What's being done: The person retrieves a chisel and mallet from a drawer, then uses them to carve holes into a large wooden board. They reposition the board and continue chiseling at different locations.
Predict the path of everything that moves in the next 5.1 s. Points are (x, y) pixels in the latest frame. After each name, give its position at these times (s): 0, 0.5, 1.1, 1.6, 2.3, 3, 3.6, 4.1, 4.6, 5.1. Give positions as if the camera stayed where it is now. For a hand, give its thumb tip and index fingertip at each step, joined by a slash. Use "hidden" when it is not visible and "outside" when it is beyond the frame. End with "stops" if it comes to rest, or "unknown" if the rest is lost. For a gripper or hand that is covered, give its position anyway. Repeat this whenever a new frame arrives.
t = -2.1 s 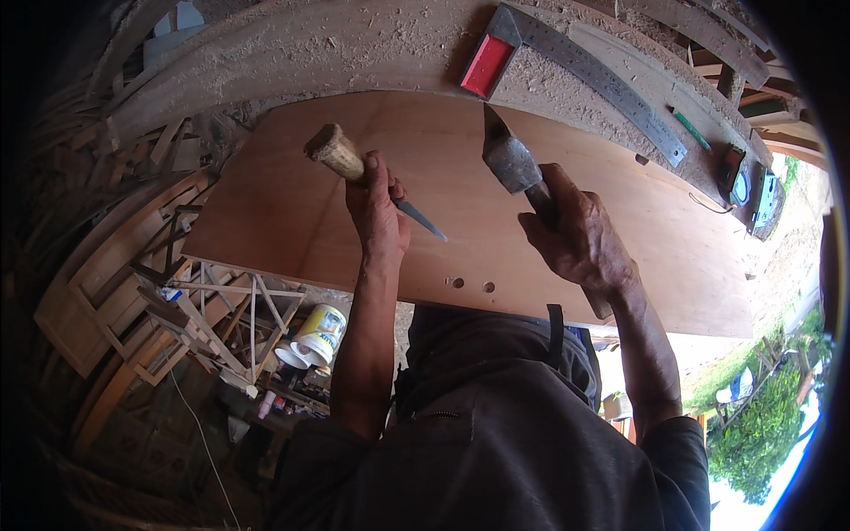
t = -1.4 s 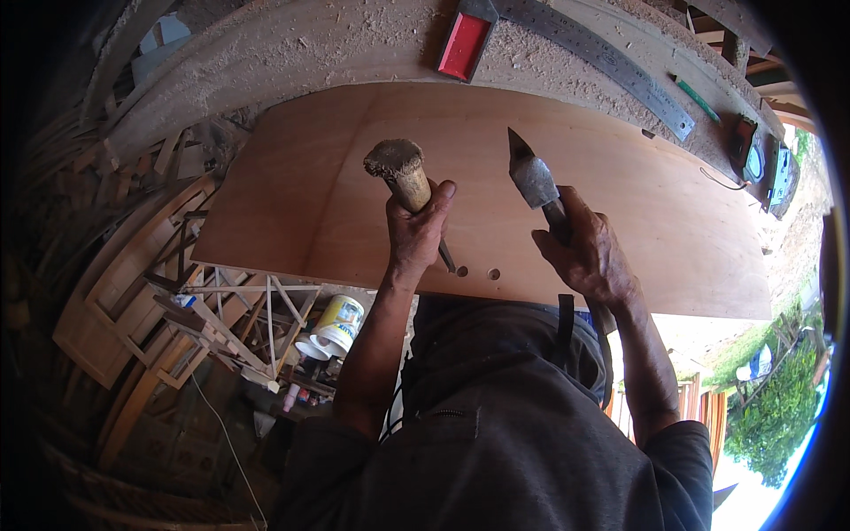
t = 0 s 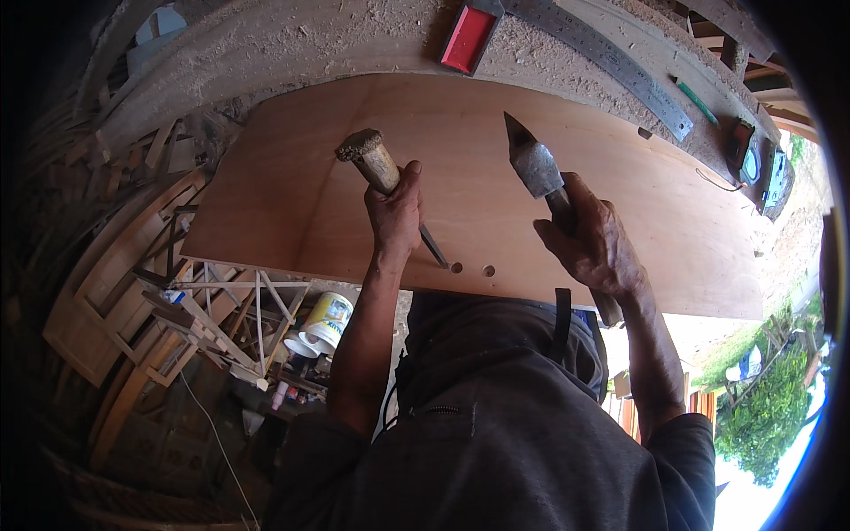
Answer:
wooden-handled chisel: (394, 194) (404, 199) (436, 202) (394, 160) (420, 189) (428, 184) (433, 201) (420, 176) (399, 197) (385, 210)
steel hatchet with wooden handle: (558, 202) (560, 195) (696, 109) (533, 179) (534, 206) (541, 192) (659, 107) (535, 183) (552, 209) (532, 203)
left hand: (422, 164)/(413, 181) (437, 172)/(426, 192) (471, 186)/(456, 200) (416, 154)/(410, 146) (448, 166)/(434, 187) (455, 157)/(442, 163) (462, 175)/(454, 188) (430, 138)/(423, 159) (417, 168)/(410, 176) (404, 178)/(394, 200)
right hand: (545, 227)/(553, 201) (543, 219)/(554, 194) (668, 52)/(674, 27) (515, 208)/(525, 171) (523, 234)/(530, 201) (525, 217)/(537, 191) (569, 87)/(584, 43) (527, 211)/(528, 170) (544, 233)/(548, 198) (524, 226)/(525, 193)

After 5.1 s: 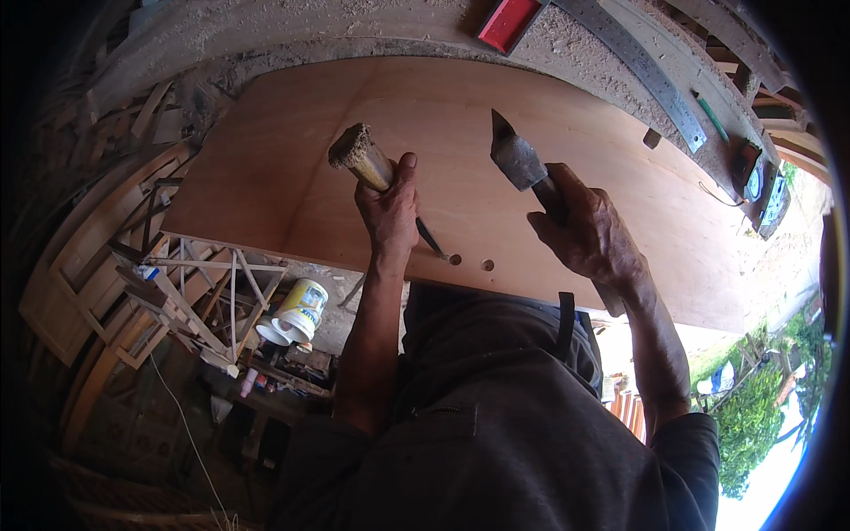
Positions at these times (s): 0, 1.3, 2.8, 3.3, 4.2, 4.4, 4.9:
wooden-handled chisel: (388, 189) (403, 193) (388, 195) (447, 191) (421, 200) (367, 218) (382, 180)
steel hatchet with wooden handle: (547, 195) (624, 69) (521, 168) (541, 144) (493, 157) (555, 126) (541, 177)
left hand: (412, 157)/(398, 180) (428, 167)/(417, 186) (415, 168)/(401, 179) (475, 171)/(463, 192) (449, 167)/(432, 182) (347, 179)/(351, 191) (397, 147)/(392, 164)
right hand: (538, 217)/(541, 185) outside (509, 195)/(509, 153) (531, 169)/(529, 119) (521, 148)/(509, 127) (539, 147)/(538, 102) (527, 200)/(531, 169)

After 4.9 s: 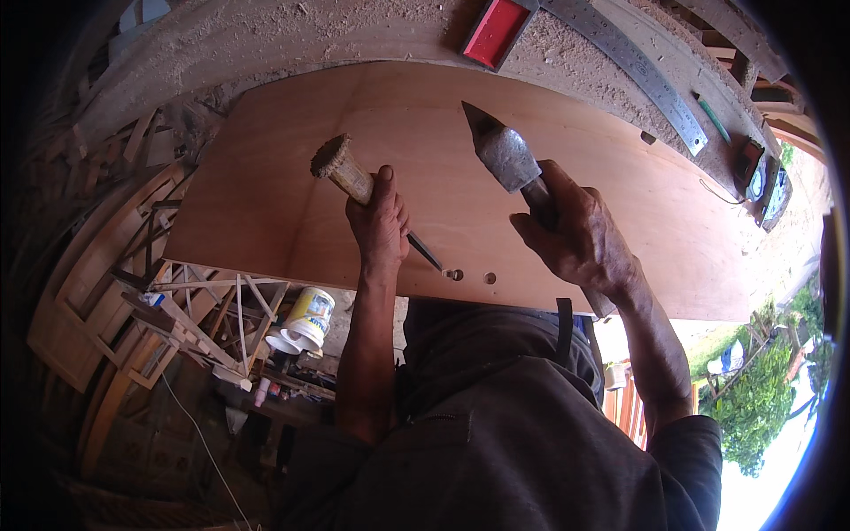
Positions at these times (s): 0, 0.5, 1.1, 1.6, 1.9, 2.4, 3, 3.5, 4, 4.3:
wooden-handled chisel: (377, 203) (382, 214) (411, 216) (404, 213) (416, 232) (368, 230) (391, 222) (431, 223) (432, 211) (361, 243)
steel hatchet with wooden handle: (538, 196) (558, 192) (569, 95) (709, 112) (458, 201) (539, 220) (556, 217) (479, 209) (472, 193) (520, 190)
left hand: (389, 168)/(386, 185) (394, 178)/(388, 202) (431, 187)/(422, 216) (430, 188)/(420, 214) (440, 207)/(433, 207) (377, 192)/(372, 212) (414, 191)/(402, 208) (461, 200)/(449, 218) (462, 200)/(455, 211) (362, 211)/(363, 232)
right hand: (524, 222)/(527, 187) (541, 214)/(550, 191) (527, 129)/(525, 53) unknown

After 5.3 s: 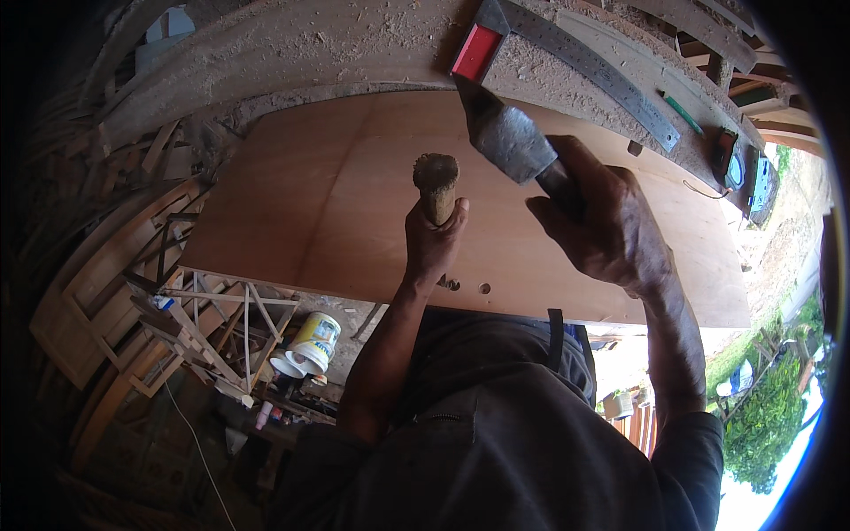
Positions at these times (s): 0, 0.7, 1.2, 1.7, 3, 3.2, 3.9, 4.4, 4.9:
wooden-handled chisel: (440, 216) (368, 252) (422, 206) (421, 212) (421, 211) (420, 213) (433, 227) (422, 224) (417, 196)
steel hatchet with wooden handle: (556, 181) (529, 199) (559, 211) (554, 205) (537, 221) (530, 220) (523, 188) (483, 209) (545, 214)
left hand: (463, 202)/(450, 217) (350, 215)/(356, 229) (448, 191)/(435, 200) (448, 196)/(436, 206) (454, 194)/(439, 213) (448, 195)/(434, 215) (459, 214)/(451, 224) (447, 191)/(438, 210) (445, 174)/(431, 202)
right hand: (537, 204)/(537, 148) (524, 223)/(523, 185) (548, 233)/(555, 209) (543, 226)/(552, 204) (530, 247)/(534, 215) (523, 245)/(528, 214) (529, 201)/(520, 162) (508, 227)/(494, 200) (534, 238)/(540, 210)

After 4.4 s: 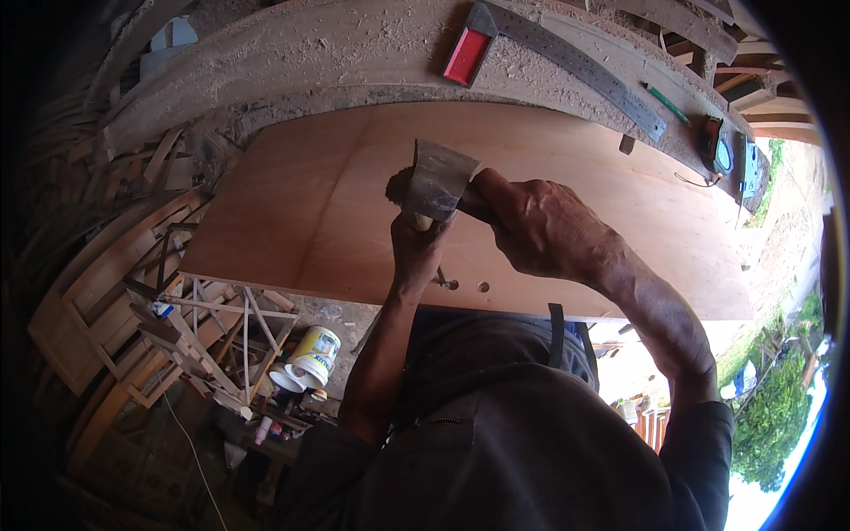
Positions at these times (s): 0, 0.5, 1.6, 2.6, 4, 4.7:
wooden-handled chisel: (420, 223) (414, 195) (437, 219) (411, 214) (400, 238) (425, 209)
steel hatchet with wooden handle: (478, 202) (538, 207) (532, 182) (524, 218) (508, 230) (517, 212)
left hand: (444, 191)/(435, 210) (441, 174)/(428, 201) (468, 204)/(459, 214) (438, 200)/(430, 210) (431, 216)/(424, 233) (452, 194)/(438, 216)
right hand: (502, 218)/(489, 192) (529, 231)/(534, 204) (511, 198)/(517, 157) (522, 244)/(526, 212) (511, 245)/(505, 210) (518, 232)/(515, 198)

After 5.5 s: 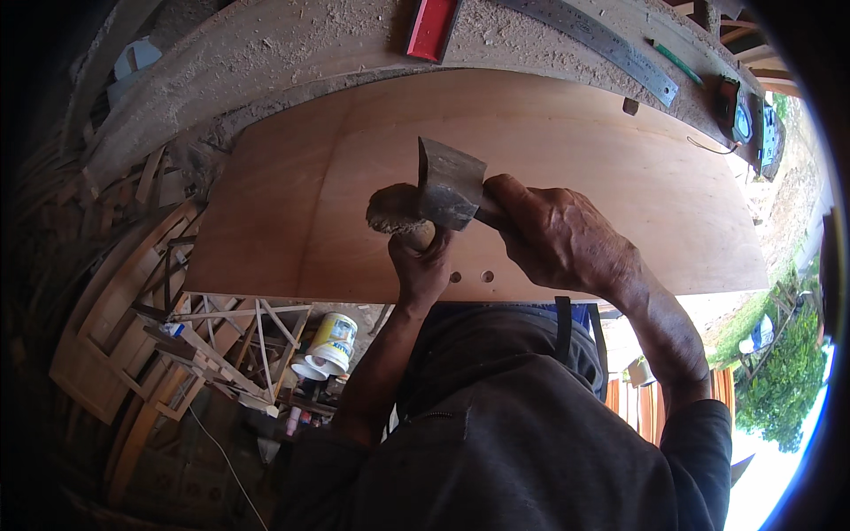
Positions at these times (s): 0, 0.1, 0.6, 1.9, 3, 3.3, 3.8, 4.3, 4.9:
wooden-handled chisel: (416, 234) (374, 247) (359, 236) (686, 351) (621, 313) (609, 325) (612, 341) (689, 317) (790, 233)
steel hatchet with wooden handle: (490, 211) (497, 221) (472, 221) (637, 382) (597, 337) (581, 348) (593, 360) (671, 338) (786, 274)
large wooden door board: (486, 166) (486, 166) (486, 166) (570, 158) (637, 168) (640, 166) (643, 164) (694, 185) (664, 172)
left hand: (446, 210)/(439, 217) (404, 206)/(398, 221) (353, 243)/(375, 204) (328, 213)/(335, 179) (538, 197)/(550, 159) (531, 187)/(548, 150) (549, 175)/(554, 143) (696, 199)/(686, 166) (722, 208)/(712, 203)
right hand: (511, 226)/(497, 196) (510, 241)/(500, 208) (464, 262)/(458, 202) (648, 371)/(655, 367) (603, 325)/(602, 326) (592, 335)/(589, 336) (597, 351)/(595, 352) (676, 330)/(674, 328) (785, 262)/(788, 257)

